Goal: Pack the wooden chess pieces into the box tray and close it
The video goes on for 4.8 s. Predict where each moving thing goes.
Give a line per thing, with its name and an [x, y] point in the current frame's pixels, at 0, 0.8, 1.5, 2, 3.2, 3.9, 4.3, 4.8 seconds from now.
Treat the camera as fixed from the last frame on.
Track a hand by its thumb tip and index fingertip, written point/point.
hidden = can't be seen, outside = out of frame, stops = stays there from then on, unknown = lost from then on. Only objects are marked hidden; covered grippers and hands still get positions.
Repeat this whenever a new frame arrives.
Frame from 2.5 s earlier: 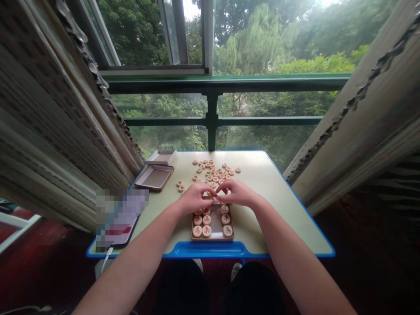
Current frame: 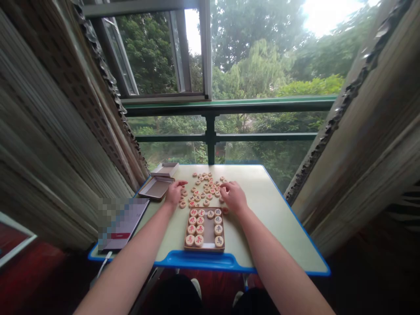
round wooden chess piece, black character: hidden hidden hidden hidden [207, 193] [211, 197] [212, 203] [211, 204]
left hand: [182, 187]/[187, 182] [189, 194]/[194, 193] [200, 194]/[200, 193] [199, 196]/[200, 191] [206, 197]/[206, 188] [207, 201]/[208, 194] [209, 209]/[210, 202] [210, 209]/[212, 202]
right hand: [221, 187]/[219, 187] [216, 190]/[214, 191] [221, 185]/[222, 192] [222, 181]/[222, 189] [206, 196]/[208, 192] [213, 199]/[215, 194] [213, 206]/[213, 201] [212, 207]/[212, 203]

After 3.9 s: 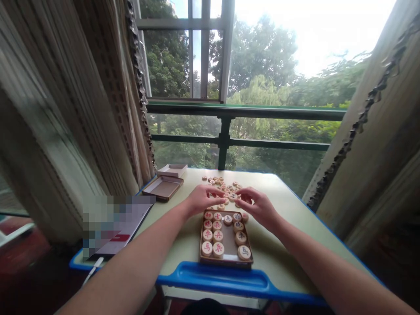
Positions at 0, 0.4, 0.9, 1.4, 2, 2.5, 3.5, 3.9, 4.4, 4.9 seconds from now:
round wooden chess piece, black character: [232, 196] [230, 206] [229, 206] [228, 207] [229, 211] [229, 215] stops
left hand: [227, 201]/[226, 194] [228, 211]/[228, 205] [230, 212]/[231, 205] [231, 213]/[230, 205] [231, 215]/[230, 209] [230, 217]/[229, 214] [227, 213]/[228, 215] [223, 210]/[228, 213] [222, 209]/[230, 212] [211, 196]/[219, 194]
right hand: [236, 198]/[235, 194] [234, 208]/[232, 204] [232, 209]/[231, 205] [232, 209]/[232, 206] [234, 209]/[232, 209] [234, 211]/[232, 214] [233, 214]/[232, 218] [237, 207]/[234, 212] [238, 200]/[238, 207] [241, 201]/[234, 200]

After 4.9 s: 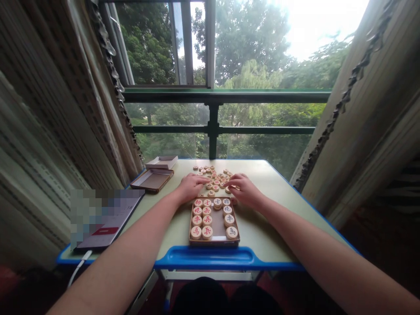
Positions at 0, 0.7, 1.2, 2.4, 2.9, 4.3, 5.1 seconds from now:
left hand: [201, 184]/[209, 183] [205, 187]/[205, 186] [204, 187]/[206, 186] [204, 185]/[202, 182] [205, 189]/[202, 188] [199, 188]/[197, 187] [217, 195]/[216, 188]
right hand: [230, 186]/[223, 187] [229, 189]/[225, 187] [228, 190]/[224, 189] [228, 189]/[223, 189] [227, 189]/[223, 189] [227, 185]/[223, 184] [219, 193]/[217, 189]

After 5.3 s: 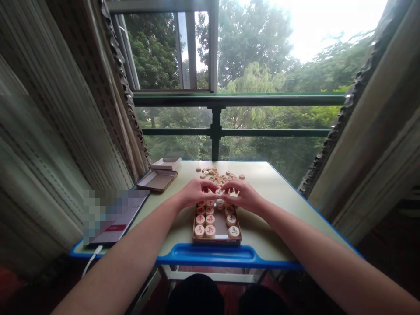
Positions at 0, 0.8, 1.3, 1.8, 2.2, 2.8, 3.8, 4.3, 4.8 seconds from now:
round wooden chess piece, black character: [220, 192] [221, 206] [220, 209] [221, 212] stops
left hand: [220, 198]/[220, 191] [219, 208]/[219, 203] [219, 211]/[219, 208] [221, 214]/[220, 212] [219, 210]/[221, 213] [213, 199]/[220, 203] [200, 187]/[209, 187] [209, 186]/[216, 191] [200, 175]/[207, 178]
right hand: [223, 195]/[221, 191] [223, 209]/[224, 205] [225, 193]/[227, 197] [225, 193]/[227, 197] [225, 194]/[226, 199] [225, 199]/[222, 201] [239, 190]/[233, 192] [236, 200]/[233, 198] [231, 190]/[225, 190]

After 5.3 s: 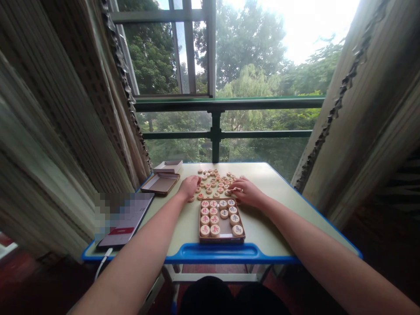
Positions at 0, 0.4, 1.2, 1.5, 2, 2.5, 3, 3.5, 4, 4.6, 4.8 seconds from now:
right hand: [233, 190]/[228, 190] [233, 189]/[228, 190] [231, 188]/[226, 189] [230, 187]/[226, 189] [233, 183]/[229, 185] [244, 180]/[238, 178] [237, 182]/[232, 177] [233, 183]/[229, 179] [231, 187]/[226, 186] stops

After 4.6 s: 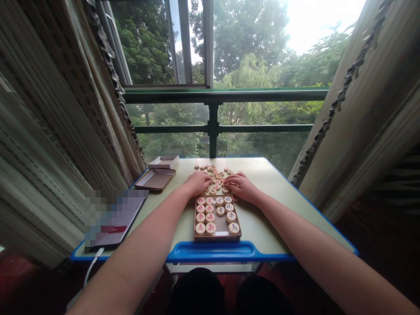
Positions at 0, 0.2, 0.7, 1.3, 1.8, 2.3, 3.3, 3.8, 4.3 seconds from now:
round wooden chess piece: hidden hidden hidden [215, 179] [222, 178] [223, 183] [222, 190] [220, 205] [220, 209]
left hand: [214, 181]/[214, 182] [213, 182]/[211, 183] [216, 182]/[216, 179] [216, 182]/[217, 174] [224, 181]/[225, 172] [222, 185]/[222, 179] [220, 194]/[220, 190] [217, 210]/[217, 203] [216, 210]/[217, 206]
right hand: [227, 183]/[223, 185] [226, 183]/[223, 185] [226, 183]/[223, 185] [226, 183]/[223, 184] [225, 182]/[223, 176] [224, 187]/[223, 182] [224, 194]/[223, 190] [222, 209]/[222, 204] [222, 209]/[220, 206]

